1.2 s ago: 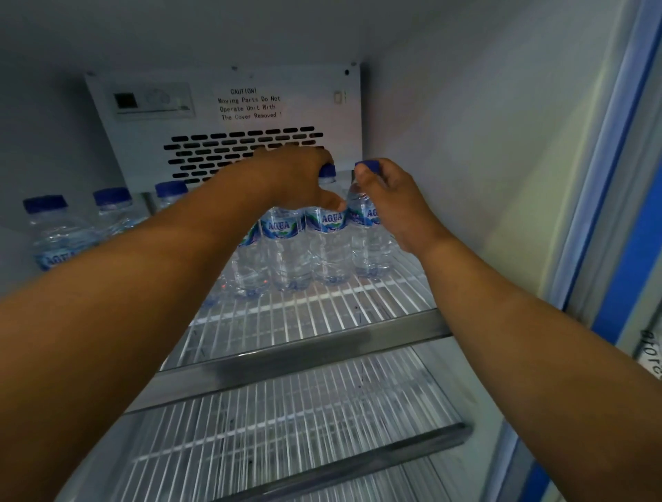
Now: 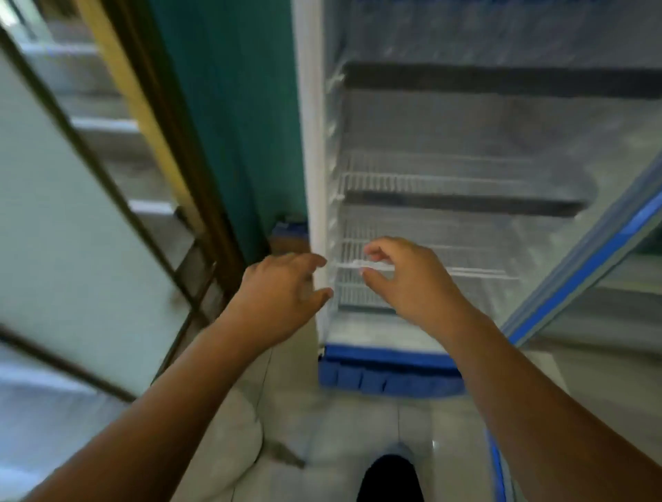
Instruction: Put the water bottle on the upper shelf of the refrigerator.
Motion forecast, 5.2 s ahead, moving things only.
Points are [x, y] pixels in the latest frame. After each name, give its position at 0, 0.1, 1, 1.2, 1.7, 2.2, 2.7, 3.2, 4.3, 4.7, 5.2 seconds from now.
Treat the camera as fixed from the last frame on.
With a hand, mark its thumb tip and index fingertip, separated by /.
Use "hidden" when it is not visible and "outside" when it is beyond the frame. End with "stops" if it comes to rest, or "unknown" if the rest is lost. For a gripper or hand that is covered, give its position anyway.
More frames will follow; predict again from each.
clear water bottle with blue cap: hidden hidden outside outside outside [240, 449] [419, 254] outside [638, 4] [639, 4] outside
left hand: [332, 289]/[325, 260] [289, 346]/[283, 317] outside outside outside [188, 486]/[191, 464] [330, 253]/[336, 234] [544, 28]/[540, 16] [604, 54]/[577, 59] [602, 54]/[572, 58] [603, 52]/[569, 60]
right hand: [360, 271]/[359, 250] [314, 328]/[314, 310] outside outside outside [228, 449]/[243, 422] [437, 202]/[453, 198] outside outside outside outside

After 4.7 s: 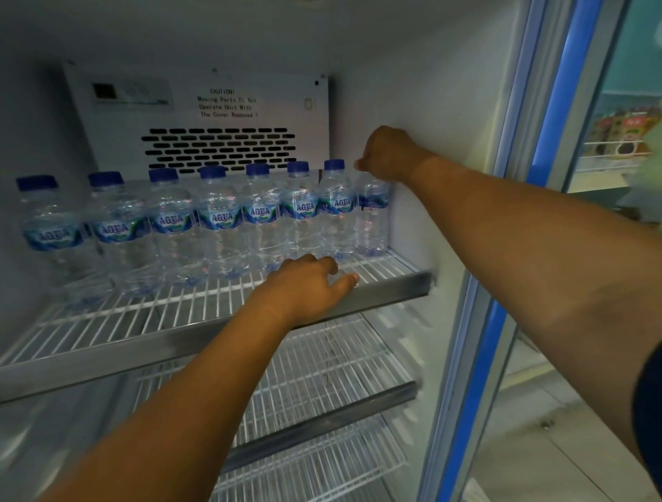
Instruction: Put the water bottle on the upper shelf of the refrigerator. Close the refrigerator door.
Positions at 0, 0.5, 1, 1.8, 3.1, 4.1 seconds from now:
left hand: [353, 275]/[335, 266] [352, 275]/[333, 269] [352, 275]/[332, 272] [292, 275]/[283, 261] unknown
right hand: [354, 163]/[372, 165] [350, 163]/[376, 164] [356, 161]/[376, 161] [325, 255]/[326, 242] unknown

